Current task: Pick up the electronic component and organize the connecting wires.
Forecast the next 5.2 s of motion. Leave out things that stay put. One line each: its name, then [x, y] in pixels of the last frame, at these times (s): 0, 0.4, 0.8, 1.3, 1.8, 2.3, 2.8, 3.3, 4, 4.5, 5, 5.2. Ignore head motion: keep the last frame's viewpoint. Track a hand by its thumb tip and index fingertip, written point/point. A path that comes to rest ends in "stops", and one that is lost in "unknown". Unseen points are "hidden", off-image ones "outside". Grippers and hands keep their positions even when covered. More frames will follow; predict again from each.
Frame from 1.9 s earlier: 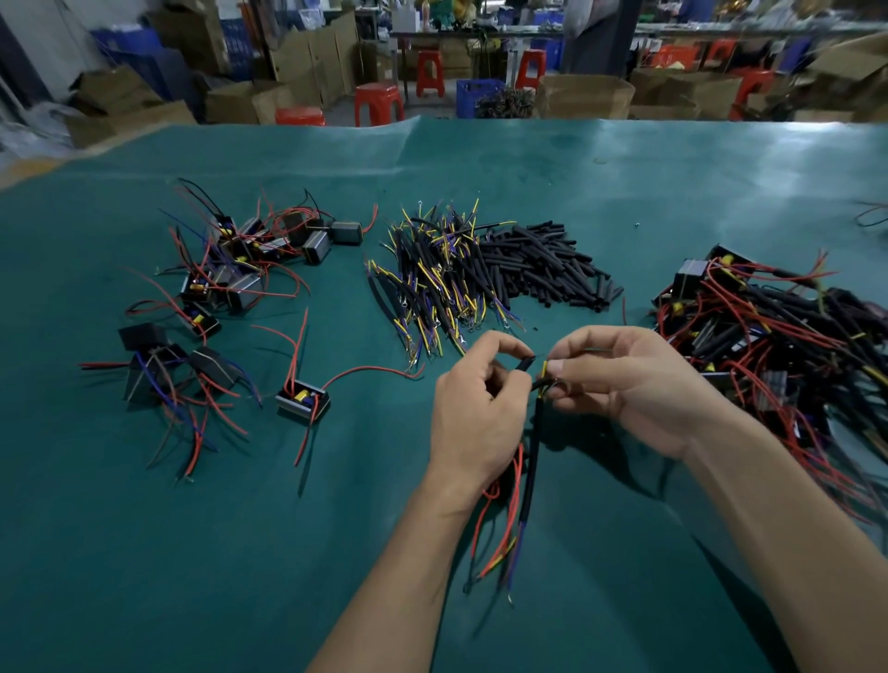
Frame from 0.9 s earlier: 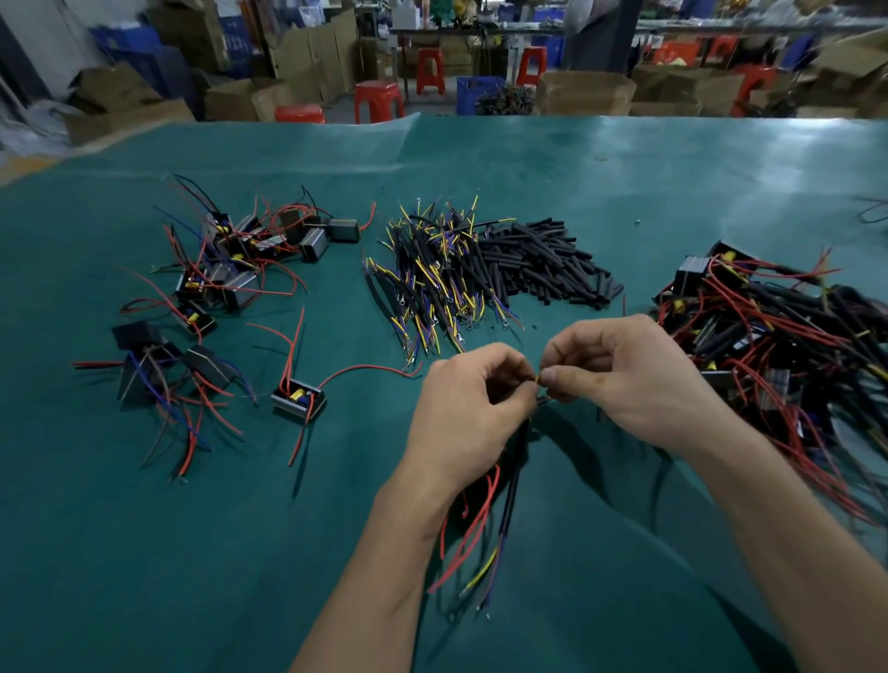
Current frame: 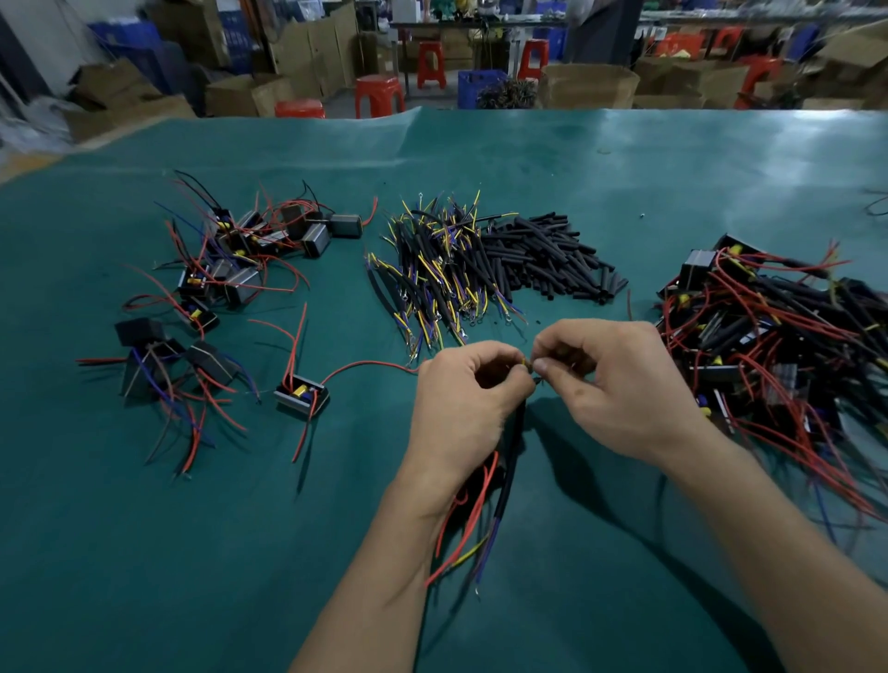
small metal-cased module with red wires: [480, 480] [480, 476] [484, 472] [504, 451] [507, 445] [511, 447] stops
black cable with yellow and purple leads: [509, 469] [508, 470] [507, 469] [523, 457] [526, 454] [528, 458] [499, 455] stops
left hand: [528, 369]/[530, 371] [528, 376]/[531, 379] [528, 374]/[531, 380] [513, 359]/[528, 364] [506, 356]/[515, 343] [545, 367]/[528, 365] [510, 354]/[517, 342] [516, 360]/[524, 341] [527, 364]/[531, 368] [532, 365]/[534, 366] [531, 368]/[538, 371] [521, 363]/[530, 366]
right hand: [539, 362]/[540, 367] [539, 364]/[541, 373] [538, 362]/[541, 369] [539, 359]/[543, 358] [534, 347]/[536, 347] [539, 346]/[540, 346] [542, 340]/[540, 342] [545, 346]/[542, 347] [544, 347]/[542, 351] [538, 354]/[544, 357] [539, 366]/[545, 364] [549, 363]/[536, 352]

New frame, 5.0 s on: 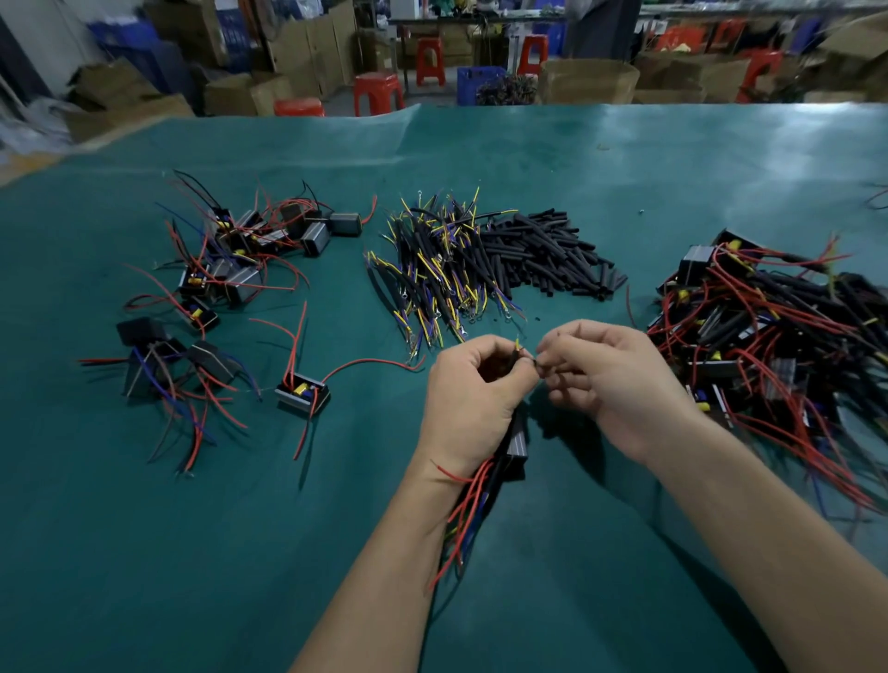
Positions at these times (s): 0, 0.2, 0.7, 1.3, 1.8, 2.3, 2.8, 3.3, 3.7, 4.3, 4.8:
small metal-cased module with red wires: [513, 447] [513, 445] [514, 450] [514, 445] [511, 447] [513, 443] [520, 437] [515, 424] [518, 428] [521, 429] hidden
black cable with yellow and purple leads: [499, 455] [497, 453] [498, 457] [499, 454] [499, 451] [502, 447] [520, 435] [573, 428] [602, 433] [646, 400] [659, 414]
left hand: [530, 365]/[537, 368] [521, 359]/[529, 363] [528, 366]/[538, 369] [521, 357]/[529, 362] [522, 358]/[530, 363] [517, 354]/[523, 356] [528, 361]/[532, 340] [513, 364]/[518, 344] [525, 376]/[537, 357] [533, 373]/[548, 346] [531, 380]/[562, 357]
right hand: [538, 363]/[544, 360] [548, 360]/[535, 349] [537, 366]/[541, 365] [550, 354]/[540, 340] [534, 350]/[540, 365] [545, 350]/[535, 336] [540, 338]/[546, 357] [544, 366]/[531, 311] [567, 381]/[538, 343] [592, 366]/[579, 349] [558, 366]/[584, 354]

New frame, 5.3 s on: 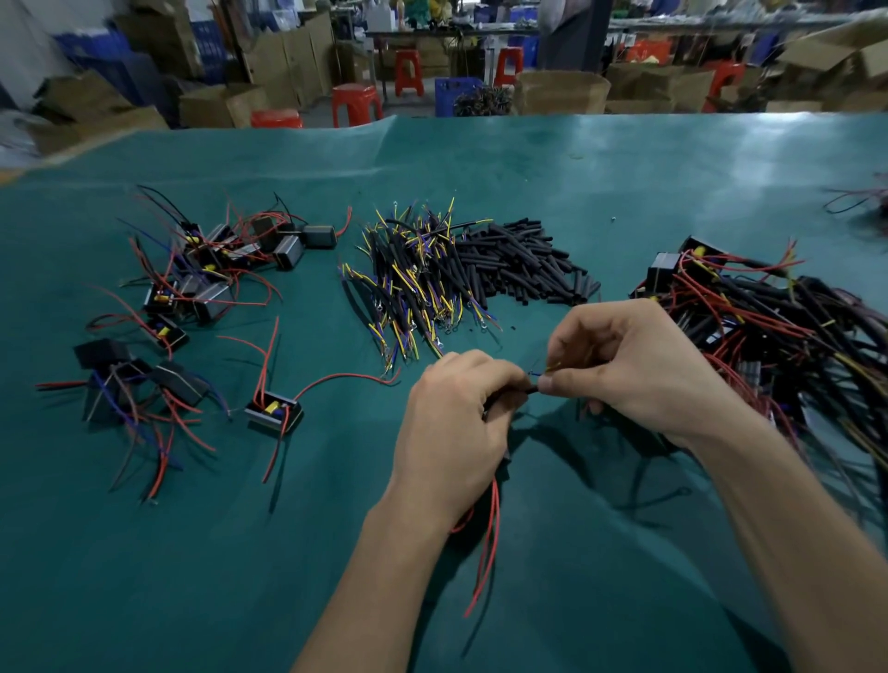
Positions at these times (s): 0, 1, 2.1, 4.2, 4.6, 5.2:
black cable with yellow and purple leads: [631, 423] [628, 429] [659, 434] hidden hidden hidden
small metal-cased module with red and blue wires: [179, 382] [179, 382] [179, 382] [179, 382] [180, 371] [305, 203]
small metal-cased module with red and blue wires: [108, 398] [108, 398] [108, 398] [108, 398] [108, 398] [273, 380]
left hand: [518, 394]/[529, 385] [516, 374]/[515, 364] [502, 413]/[520, 409] unknown
right hand: [532, 384]/[552, 365] [529, 379]/[547, 367] [541, 404]/[551, 389] [247, 360]/[237, 352] [158, 414]/[144, 386] [257, 170]/[255, 168]

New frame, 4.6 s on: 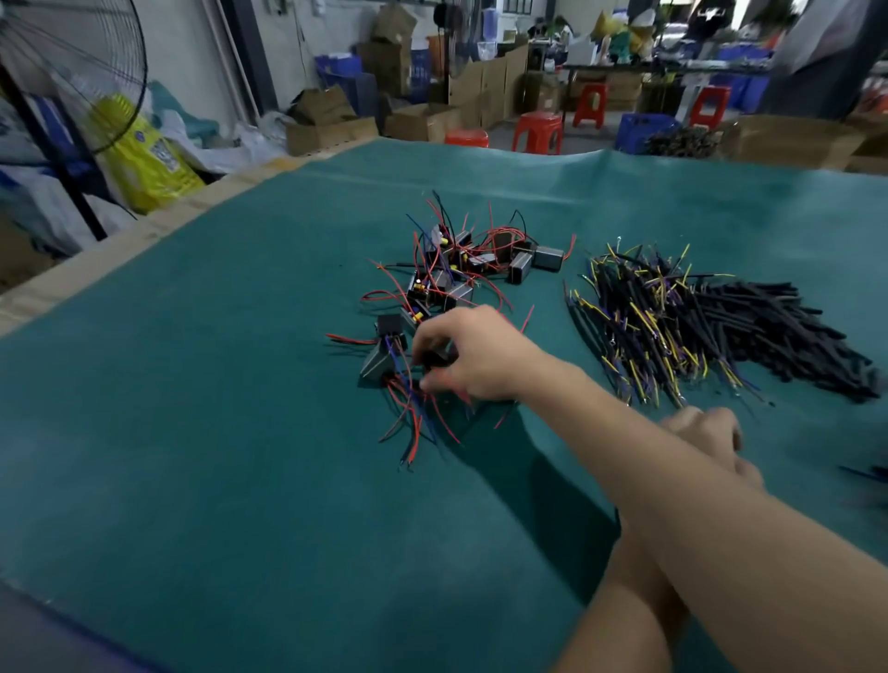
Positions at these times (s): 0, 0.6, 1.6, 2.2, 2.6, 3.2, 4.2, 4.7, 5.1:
small metal-cased module with red and blue wires: [440, 355] [645, 238] [790, 455] [751, 538] [729, 516] [726, 520] [754, 519] [770, 532] [760, 530]
small metal-cased module with red and blue wires: [380, 362] [561, 393] [833, 501] [804, 495] [826, 504] [837, 529] [819, 550] hidden hidden
right hand: [422, 387]/[415, 360] [622, 203]/[628, 201] [831, 452]/[838, 465] [797, 485]/[790, 473] [812, 502]/[815, 480] [781, 480]/[796, 494] [783, 508]/[806, 505] [772, 476]/[763, 459] [819, 375]/[799, 374]

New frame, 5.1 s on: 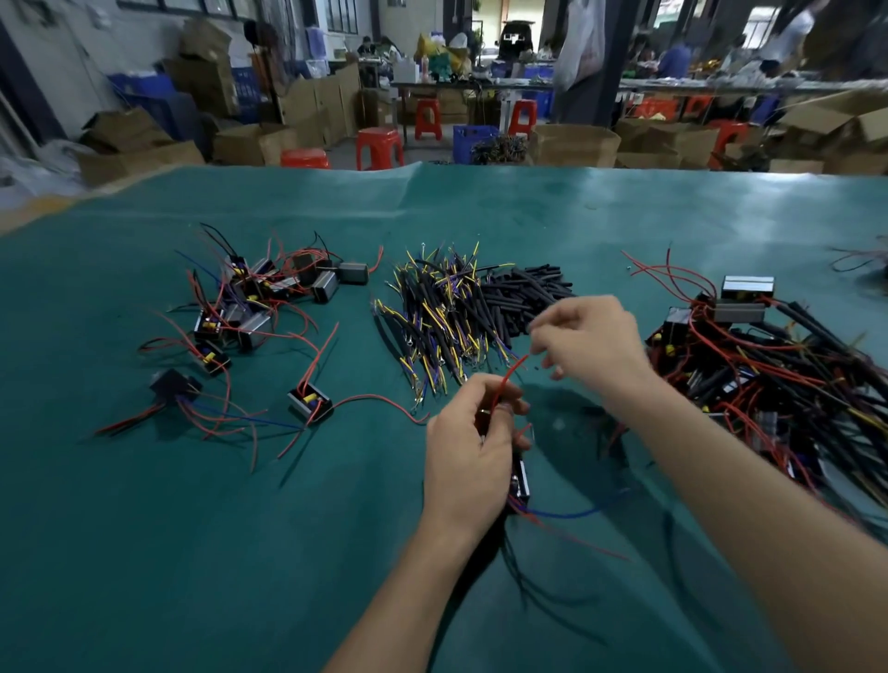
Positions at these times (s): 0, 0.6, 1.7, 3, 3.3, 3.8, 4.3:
small metal-cased module with red and blue wires: [516, 480] [510, 487] [509, 495] [511, 511] stops
left hand: [499, 403]/[521, 403] [506, 387]/[522, 400] [508, 394]/[525, 403] [526, 404]/[537, 420] stops
right hand: [548, 339]/[533, 342] [490, 329]/[516, 335] [565, 383]/[562, 370] [572, 387]/[562, 374] [584, 379]/[574, 368] [584, 382]/[572, 367] [564, 392]/[553, 377]

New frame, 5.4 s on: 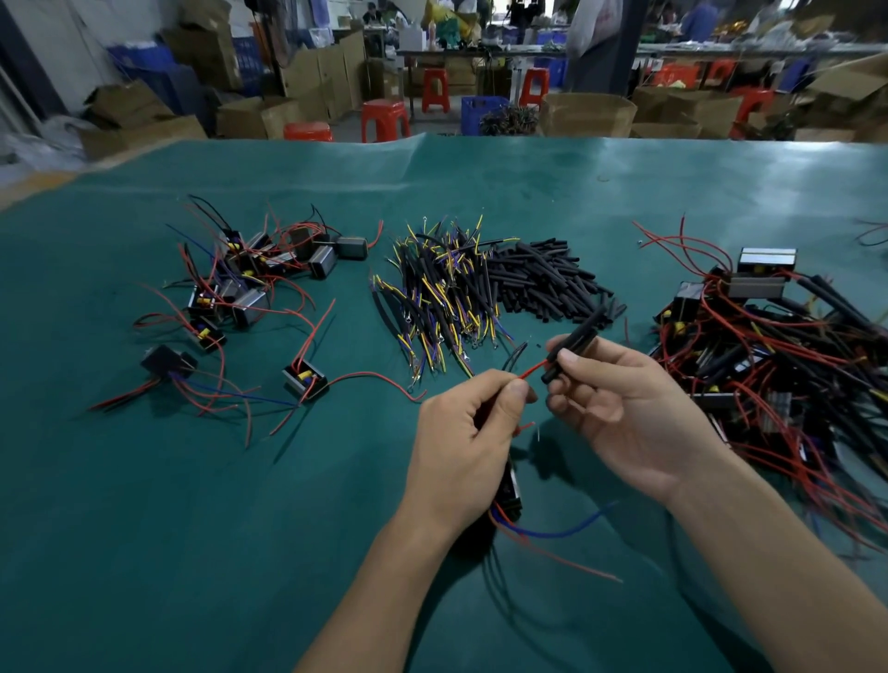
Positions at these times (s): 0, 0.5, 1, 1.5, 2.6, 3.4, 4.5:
small metal-cased module with red and blue wires: [508, 493] [508, 495] [508, 496] [510, 499] [519, 478] [510, 487] [511, 496]
long black heat-shrink tube: [577, 337] [574, 338] [563, 346] [560, 352] [567, 362] [509, 368] [541, 392]
short black heat-shrink tube: [555, 369] [552, 379] [548, 395] [589, 372] [602, 336] [614, 358] [618, 374]
left hand: [517, 382]/[533, 404] [524, 388]/[532, 408] [530, 392]/[540, 396] [519, 389]/[531, 407] [522, 403]/[532, 391] [511, 399]/[528, 382] [535, 418]/[531, 397]
right hand: [560, 359]/[550, 346] [547, 363]/[547, 359] [546, 380]/[544, 375] [569, 380]/[559, 362] [580, 351]/[577, 357] [577, 371]/[566, 352] [557, 377]/[558, 364]

